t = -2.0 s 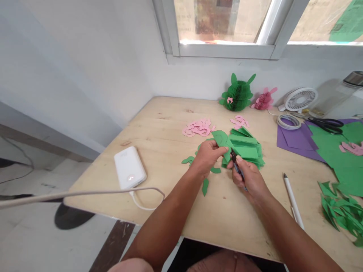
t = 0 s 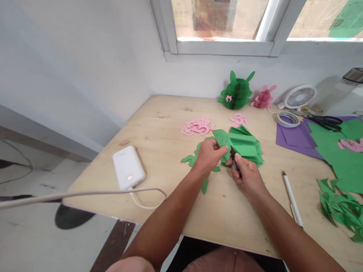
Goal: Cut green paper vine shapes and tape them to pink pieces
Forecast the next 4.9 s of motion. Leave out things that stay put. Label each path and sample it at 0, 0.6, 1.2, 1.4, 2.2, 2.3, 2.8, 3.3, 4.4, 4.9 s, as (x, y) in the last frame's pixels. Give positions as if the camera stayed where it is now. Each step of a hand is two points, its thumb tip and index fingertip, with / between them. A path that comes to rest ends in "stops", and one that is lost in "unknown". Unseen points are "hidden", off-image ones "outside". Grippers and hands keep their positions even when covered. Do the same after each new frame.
right hand: (235, 153)/(227, 163) (236, 152)/(230, 166) (236, 152)/(230, 166) (237, 152)/(231, 166) (235, 153)/(233, 169) (235, 153)/(233, 168) (236, 153)/(231, 167) (235, 153)/(229, 166) (233, 154)/(226, 167) (233, 155)/(226, 167)

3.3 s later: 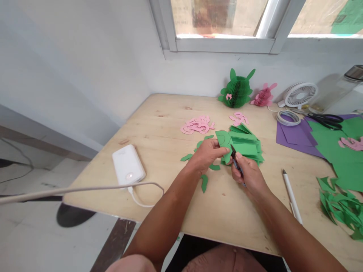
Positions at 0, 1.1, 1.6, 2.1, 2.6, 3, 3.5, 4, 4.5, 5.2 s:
left hand: (232, 152)/(230, 152) (228, 153)/(228, 155) (229, 152)/(228, 155) (230, 150)/(228, 154) (229, 147)/(225, 151) (229, 147)/(225, 150) stops

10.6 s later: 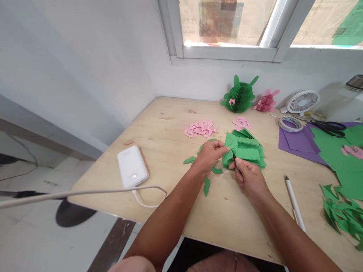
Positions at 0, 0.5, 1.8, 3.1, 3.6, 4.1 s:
green paper piece with drawn outlines: (231, 145) (229, 143) (252, 149) (243, 147) (241, 145) (235, 141)
small blue-handled thread snips: (237, 165) (237, 163) (273, 158) (260, 161) (258, 161) (255, 162)
left hand: (231, 148)/(223, 153) (231, 145)/(222, 151) (240, 158)/(237, 159) (243, 152)/(236, 156) (241, 150)/(234, 156) (233, 145)/(229, 150)
right hand: (236, 157)/(230, 168) (237, 156)/(230, 167) (262, 149)/(266, 159) (249, 154)/(256, 168) (249, 154)/(253, 168) (259, 153)/(243, 157)

